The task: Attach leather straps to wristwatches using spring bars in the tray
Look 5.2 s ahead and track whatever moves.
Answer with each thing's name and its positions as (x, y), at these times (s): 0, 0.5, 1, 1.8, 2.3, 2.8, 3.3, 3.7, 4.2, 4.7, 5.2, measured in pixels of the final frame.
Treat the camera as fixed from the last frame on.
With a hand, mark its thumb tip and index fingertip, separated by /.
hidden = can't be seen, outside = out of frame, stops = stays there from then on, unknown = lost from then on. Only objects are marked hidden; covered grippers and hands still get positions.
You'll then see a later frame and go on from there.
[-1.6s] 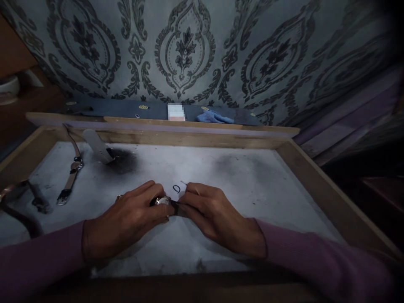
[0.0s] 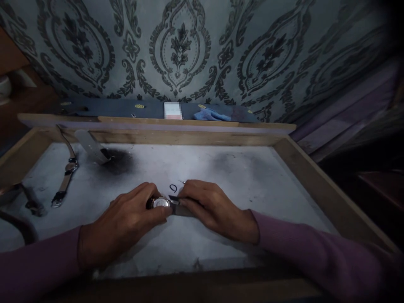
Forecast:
leather strap piece: (181, 210) (181, 211) (181, 210) (196, 212) (181, 211) (180, 211) (181, 199) (181, 199) (181, 201) stops
dark utility knife blade: (176, 199) (180, 202) (179, 200) (197, 177) stops
right hand: (181, 198)/(178, 205) (183, 216)/(182, 210) (183, 216)/(178, 207) (197, 178)/(190, 176) (181, 214)/(182, 211) (184, 212)/(185, 213) (187, 203)/(176, 199) (183, 202)/(173, 199) (185, 201)/(172, 200) (187, 201)/(171, 201) (186, 202)/(169, 202)

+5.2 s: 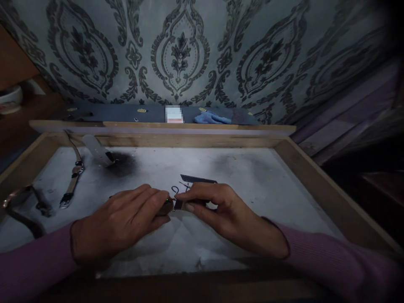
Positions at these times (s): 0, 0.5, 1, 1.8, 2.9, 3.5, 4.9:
leather strap piece: (183, 205) (184, 205) (182, 205) (181, 204) (183, 200) (177, 210) (178, 214)
left hand: (166, 216)/(171, 201) (167, 216)/(170, 200) (167, 215)/(168, 201) (167, 216)/(169, 201) (167, 213)/(165, 203) (173, 216)/(165, 208) (167, 199)/(171, 205)
right hand: (187, 203)/(171, 203) (189, 202)/(172, 203) (187, 204)/(171, 202) (188, 204)/(171, 204) (183, 200)/(184, 200) (177, 210)/(179, 211) (176, 213)/(171, 216)

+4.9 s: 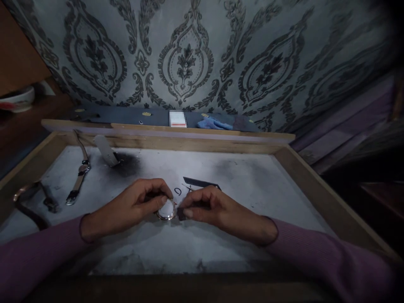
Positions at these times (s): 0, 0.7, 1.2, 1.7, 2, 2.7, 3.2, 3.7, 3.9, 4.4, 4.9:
leather strap piece: (182, 214) (182, 214) (181, 213) (181, 213) (180, 213) (181, 213) (180, 214) (193, 217) (194, 216) (194, 213) (184, 214)
thin metal spring bar tool: (187, 188) (187, 188) (187, 188) (187, 188) (187, 188) (187, 188) (187, 188) (187, 188) (187, 188) (195, 177) (188, 222)
left hand: (172, 200)/(175, 205) (172, 201)/(176, 206) (173, 201)/(176, 206) (172, 201)/(175, 205) (172, 201)/(175, 206) (172, 229)/(173, 213) (172, 218)/(170, 218) (168, 217)/(170, 222) (167, 217)/(169, 223) (170, 215)/(173, 219) (171, 217)/(174, 218)
right hand: (181, 213)/(175, 216) (179, 214)/(174, 215) (180, 213)/(175, 214) (179, 214)/(173, 214) (179, 213)/(174, 214) (179, 213)/(174, 215) (177, 213)/(177, 217) (187, 198)/(187, 206) (195, 192)/(193, 191) (201, 184)/(202, 188) (199, 227)/(192, 233)

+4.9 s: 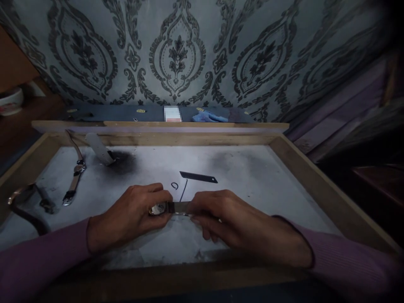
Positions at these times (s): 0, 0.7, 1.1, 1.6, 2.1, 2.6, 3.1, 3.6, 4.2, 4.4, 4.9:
thin metal spring bar tool: (184, 214) (180, 217) (177, 214) (178, 216) stops
right hand: (195, 218)/(189, 225) (184, 216)/(185, 222) (188, 212)/(189, 222) (197, 227)/(193, 227) (190, 215)/(191, 225) (183, 216)/(187, 221) (183, 214)/(190, 224) (182, 214)/(190, 225) (185, 214)/(187, 223) (185, 212)/(181, 219) (184, 215)/(180, 224)

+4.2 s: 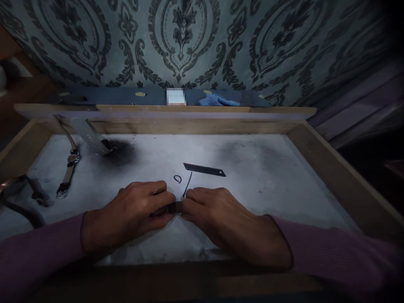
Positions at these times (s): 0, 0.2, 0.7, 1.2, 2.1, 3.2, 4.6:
left hand: (169, 208)/(170, 210) (170, 208)/(169, 210) (171, 210)/(173, 211) (175, 216)/(173, 210) (166, 217)/(173, 207) (170, 226)/(168, 206) (163, 219)/(163, 221)

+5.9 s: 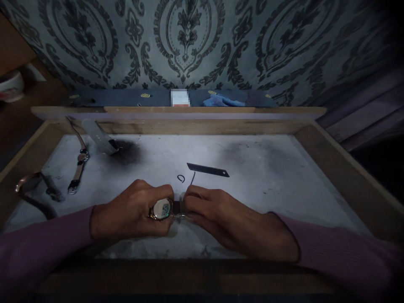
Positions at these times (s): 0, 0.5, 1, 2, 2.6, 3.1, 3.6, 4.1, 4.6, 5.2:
right hand: (185, 213)/(184, 224) (188, 217)/(183, 226) (190, 214)/(189, 225) (187, 213)/(186, 221) (186, 213)/(194, 225) (185, 214)/(193, 225) (187, 219)/(193, 232) (185, 216)/(191, 228) (184, 214)/(190, 226) (187, 218)/(191, 231)

